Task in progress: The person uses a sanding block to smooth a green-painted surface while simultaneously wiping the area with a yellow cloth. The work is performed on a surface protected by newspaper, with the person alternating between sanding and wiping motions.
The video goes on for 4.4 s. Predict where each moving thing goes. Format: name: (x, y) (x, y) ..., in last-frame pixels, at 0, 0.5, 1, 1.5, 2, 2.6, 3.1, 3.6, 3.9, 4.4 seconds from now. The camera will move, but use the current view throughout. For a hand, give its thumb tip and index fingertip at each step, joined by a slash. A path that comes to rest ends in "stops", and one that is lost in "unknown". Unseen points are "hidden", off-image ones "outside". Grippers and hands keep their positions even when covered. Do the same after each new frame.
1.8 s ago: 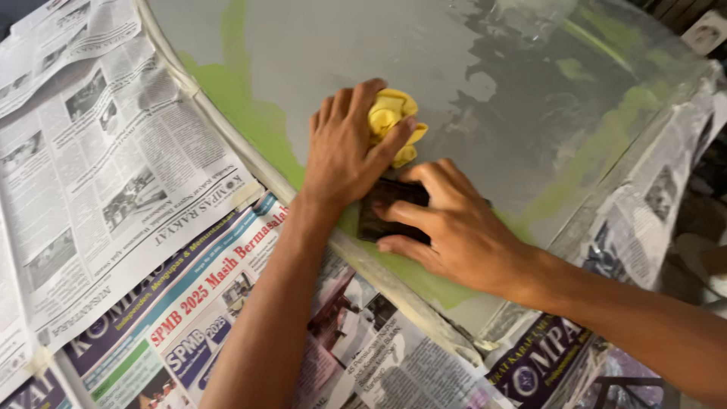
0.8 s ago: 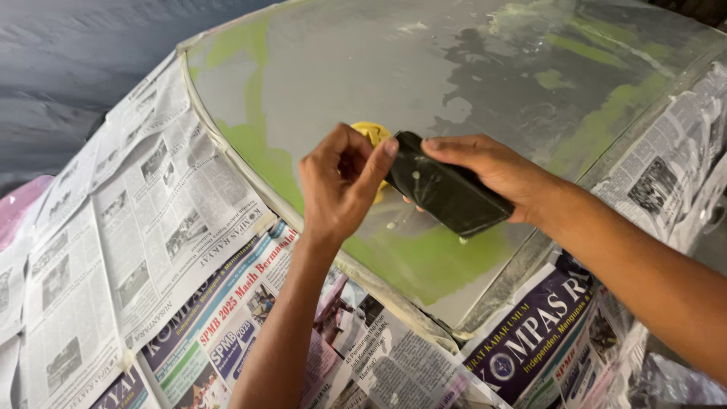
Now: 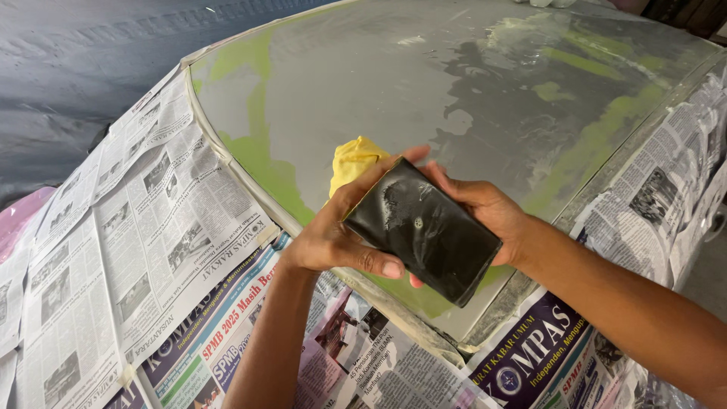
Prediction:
black sanding block: (423, 232) (359, 197) (274, 192) (395, 241) (418, 263) (431, 302) (441, 269) (434, 291) (441, 290) (451, 255)
yellow cloth: (357, 167) (342, 183) (332, 193) (416, 175) (403, 153) (404, 155) (396, 162) (401, 161) (399, 157) (397, 154)
left hand: (400, 274)/(418, 156) (357, 254)/(358, 142) (299, 260)/(264, 148) (407, 272)/(396, 219) (440, 299)/(423, 258) (467, 320)/(452, 279) (473, 299)/(459, 259) (458, 312)/(452, 275) (472, 309)/(464, 273) (479, 284)/(471, 253)
right hand: (440, 166)/(398, 196) (441, 99)/(393, 163) (317, 235)/(313, 212) (401, 215)/(435, 178) (391, 176)/(412, 161) (388, 175)/(411, 161) (384, 184)/(405, 168) (388, 180)/(407, 164) (387, 179)/(407, 163) (386, 172)/(402, 159)

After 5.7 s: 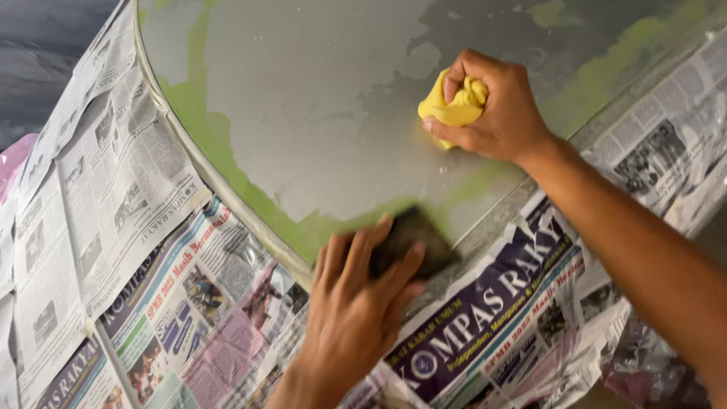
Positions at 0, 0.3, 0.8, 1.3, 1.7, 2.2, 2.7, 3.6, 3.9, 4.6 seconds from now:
black sanding block: (395, 250) (409, 224) (412, 231) (413, 221) (402, 244) (406, 221) (407, 211) (419, 226) (414, 259) (416, 250)
yellow cloth: (452, 105) (451, 102) (442, 111) (449, 110) (446, 111) (439, 118) (448, 113) (436, 120) stops
left hand: (421, 274)/(420, 237) (438, 251)/(431, 217) (441, 264)/(433, 228) (440, 249)/(435, 214) (430, 268)/(427, 230) (432, 254)/(428, 220) (429, 247)/(427, 212) (449, 261)/(443, 224) (439, 278)/(437, 239) (441, 272)/(438, 235)
right hand: (428, 124)/(454, 97) (426, 121)/(453, 100) (429, 132)/(448, 107) (433, 129)/(454, 105) (432, 128)/(452, 103) (429, 137)/(449, 113) (431, 133)/(453, 108) (432, 136)/(448, 115) stops

